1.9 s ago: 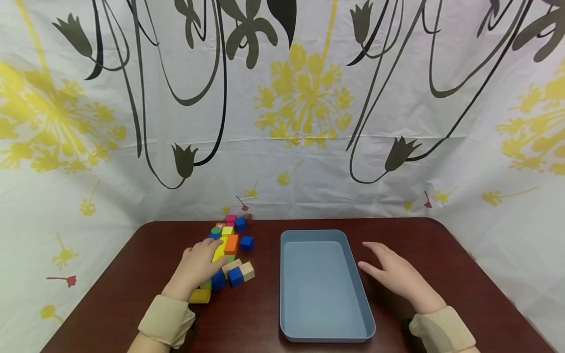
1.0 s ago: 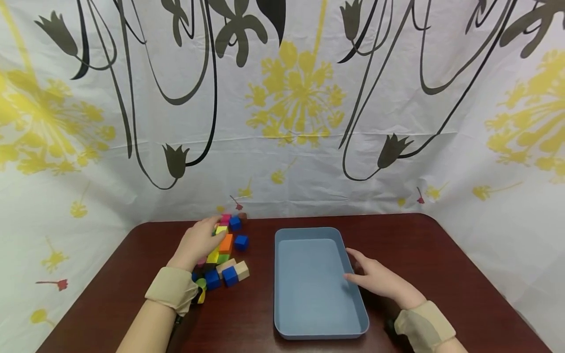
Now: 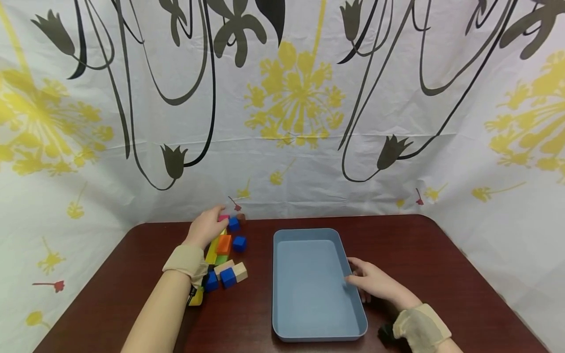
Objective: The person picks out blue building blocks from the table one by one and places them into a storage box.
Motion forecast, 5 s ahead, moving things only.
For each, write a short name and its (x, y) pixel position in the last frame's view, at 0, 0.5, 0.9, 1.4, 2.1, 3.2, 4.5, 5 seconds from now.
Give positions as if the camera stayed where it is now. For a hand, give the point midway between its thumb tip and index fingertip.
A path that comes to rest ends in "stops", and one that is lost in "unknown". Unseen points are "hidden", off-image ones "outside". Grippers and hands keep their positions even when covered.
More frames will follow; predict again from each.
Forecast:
blue wooden cube: (233, 224) (233, 224) (235, 224) (236, 225) (237, 228) (238, 229) (269, 215) (298, 227)
left hand: (232, 214) (238, 214) (242, 218) (244, 225) (244, 229) (246, 230) (279, 218) (307, 228)

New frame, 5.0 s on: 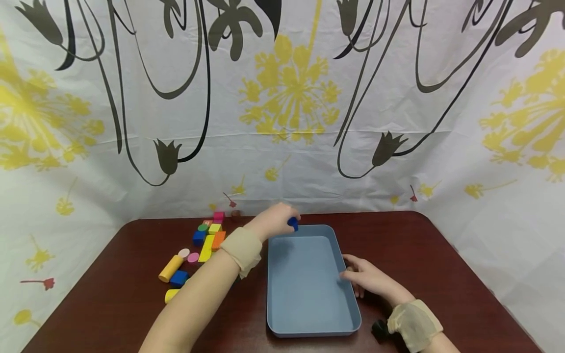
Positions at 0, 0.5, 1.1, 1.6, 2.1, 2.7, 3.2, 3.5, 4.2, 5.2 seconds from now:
blue wooden cube: (293, 224) (310, 232) (316, 240) (315, 244) (314, 245) stops
left hand: (302, 224) (319, 233) (326, 241) (323, 245) (322, 246) (323, 244) (317, 233) (310, 224) (295, 212) (263, 220)

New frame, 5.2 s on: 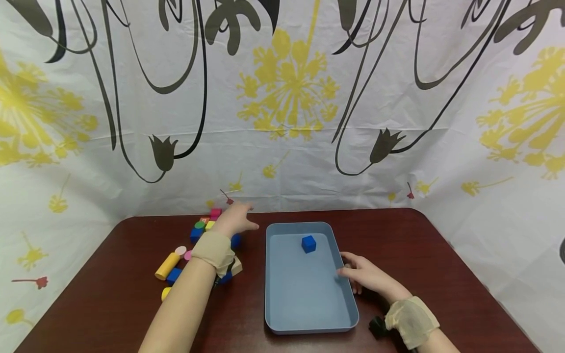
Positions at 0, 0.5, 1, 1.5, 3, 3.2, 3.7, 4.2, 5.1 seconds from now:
blue wooden cube: (236, 240) (236, 240) (236, 240) (233, 246) (234, 246) (236, 245) (245, 235) (256, 224) (286, 227)
left hand: (261, 217) (254, 228) (250, 236) (246, 241) (243, 241) (244, 240) (255, 233) (265, 226) (296, 229)

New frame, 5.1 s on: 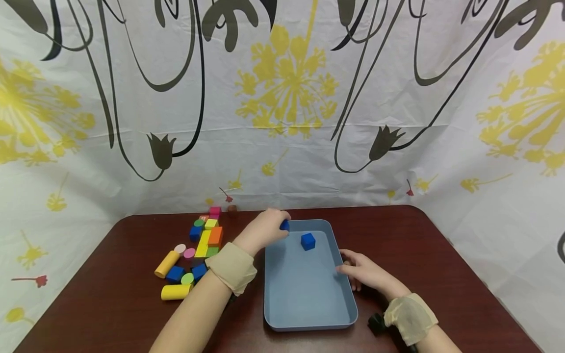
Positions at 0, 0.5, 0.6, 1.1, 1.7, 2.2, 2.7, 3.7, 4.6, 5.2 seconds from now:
blue wooden cube: (284, 226) (302, 235) (305, 237) (314, 248) (318, 257) (320, 261) stops
left hand: (295, 227) (314, 237) (316, 239) (326, 250) (326, 261) (327, 266) (328, 267) (329, 263) (327, 251) (301, 231)

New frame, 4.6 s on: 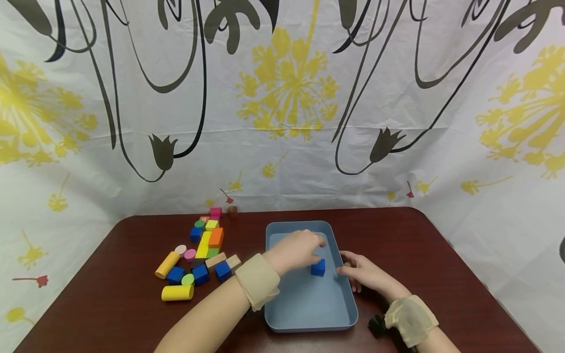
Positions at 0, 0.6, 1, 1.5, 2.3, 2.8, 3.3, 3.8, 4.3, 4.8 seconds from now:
left hand: (328, 252) (302, 232) (276, 226) (253, 221) (219, 216) (207, 224) (207, 230) (205, 234) stops

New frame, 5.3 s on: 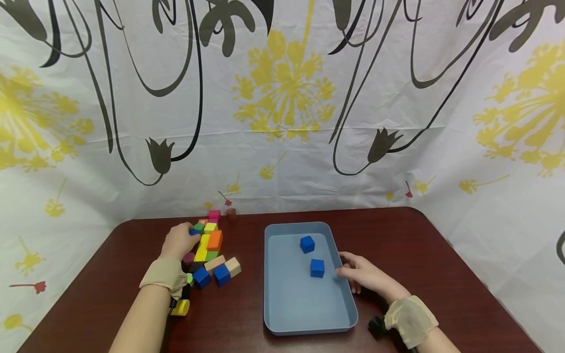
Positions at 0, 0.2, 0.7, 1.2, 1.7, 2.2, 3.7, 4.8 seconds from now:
blue wooden cube: (194, 233) (196, 231) (204, 227) (218, 222) (239, 219) (260, 225) (280, 248) (280, 256)
left hand: (200, 234) (203, 232) (212, 228) (227, 223) (248, 220) (270, 226) (290, 248) (290, 257)

